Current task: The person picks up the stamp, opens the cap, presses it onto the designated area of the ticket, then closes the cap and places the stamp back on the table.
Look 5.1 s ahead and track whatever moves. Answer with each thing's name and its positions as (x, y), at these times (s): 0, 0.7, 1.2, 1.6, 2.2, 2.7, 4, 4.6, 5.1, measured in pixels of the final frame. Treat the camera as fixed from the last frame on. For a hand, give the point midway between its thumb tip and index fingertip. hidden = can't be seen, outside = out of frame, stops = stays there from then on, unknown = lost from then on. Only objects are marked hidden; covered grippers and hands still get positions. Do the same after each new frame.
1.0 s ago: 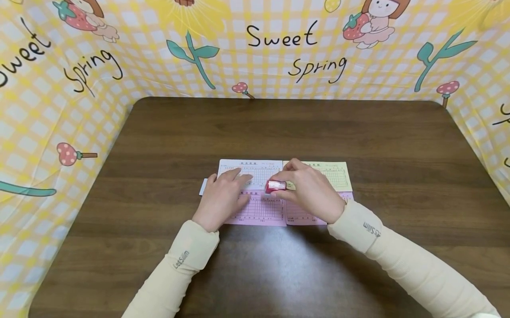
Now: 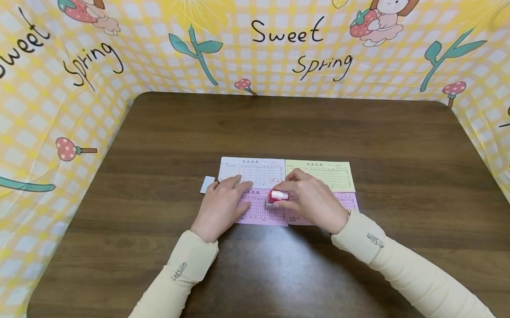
red stamp with grey base: (277, 198) (277, 207) (278, 211) (278, 212) (278, 213) (277, 210) (292, 195) (303, 190) (315, 185)
left hand: (242, 194) (243, 198) (243, 199) (243, 200) (242, 200) (242, 200) (251, 192) (259, 190) (265, 188)
right hand: (265, 199) (265, 209) (265, 211) (264, 214) (266, 216) (264, 211) (279, 198) (290, 191) (301, 186)

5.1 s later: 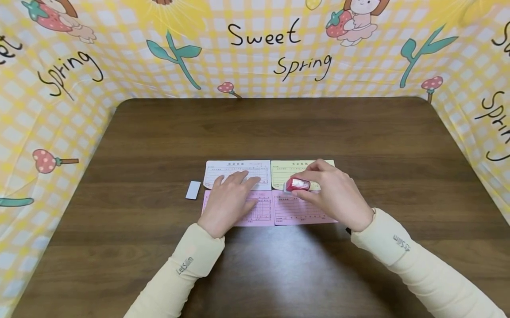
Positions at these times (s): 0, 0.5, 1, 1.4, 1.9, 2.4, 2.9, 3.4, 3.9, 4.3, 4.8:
red stamp with grey base: (296, 185) (305, 182) (314, 179) (322, 177) (326, 175) (331, 174) stops
left hand: (249, 190) (257, 186) (263, 184) (267, 183) (270, 182) (278, 178) (285, 176) stops
right hand: (283, 186) (292, 183) (302, 180) (309, 178) (315, 178) (320, 176) (323, 178) (323, 178) (322, 178) (321, 179) (320, 181)

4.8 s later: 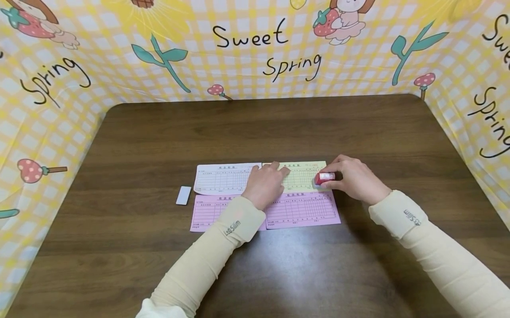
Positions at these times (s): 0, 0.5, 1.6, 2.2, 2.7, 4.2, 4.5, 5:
red stamp with grey base: (324, 179) (324, 179) (328, 181) (327, 190) (329, 197) (333, 209) stops
left hand: (276, 177) (276, 179) (278, 188) (281, 195) (285, 202) (286, 207) stops
right hand: (311, 183) (311, 183) (316, 184) (315, 194) (318, 198) (321, 211) (321, 213) (320, 215)

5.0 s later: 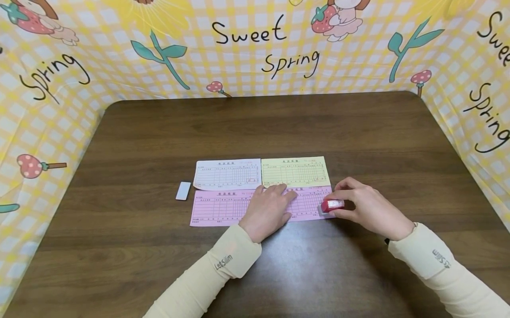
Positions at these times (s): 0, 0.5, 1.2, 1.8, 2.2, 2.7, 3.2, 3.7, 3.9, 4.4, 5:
red stamp with grey base: (331, 206) (331, 206) (331, 193) (328, 191) (323, 190) (319, 190) (314, 188) stops
left hand: (285, 203) (285, 203) (277, 198) (273, 196) (267, 195) (261, 193) (251, 189) (242, 189) (238, 189) (218, 187) (195, 186)
right hand: (318, 210) (318, 210) (319, 198) (315, 196) (310, 195) (308, 194) (303, 194) stops

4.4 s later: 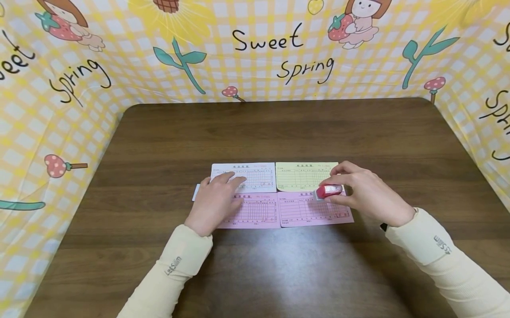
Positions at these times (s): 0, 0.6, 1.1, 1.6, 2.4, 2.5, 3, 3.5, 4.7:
pale grey stamp cap: (197, 191) (197, 191) (197, 191) (197, 191) (200, 193) (200, 193) (199, 192) (202, 189) (208, 187)
left hand: (234, 189) (213, 188) (197, 191) (194, 191) (194, 192) (194, 192) (194, 192) (196, 189) (202, 187)
right hand: (316, 196) (316, 197) (316, 196) (316, 196) (315, 196) (315, 196) (314, 196) (310, 194) (309, 189)

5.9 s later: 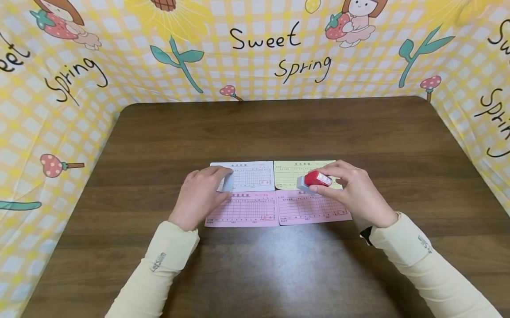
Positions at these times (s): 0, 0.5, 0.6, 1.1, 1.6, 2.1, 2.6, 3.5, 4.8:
red stamp with grey base: (315, 180) (313, 179) (312, 179) (313, 178) (313, 178) (312, 176) (309, 175) (306, 174) (302, 173)
pale grey stamp cap: (228, 183) (232, 181) (233, 182) (237, 181) (242, 180) (246, 179) (250, 178) (258, 176) (264, 174)
left hand: (222, 183) (227, 182) (228, 182) (231, 182) (235, 181) (241, 179) (243, 179) (251, 177) (257, 175)
right hand: (304, 184) (302, 181) (302, 181) (301, 181) (301, 179) (300, 176) (298, 174) (294, 173) (290, 170)

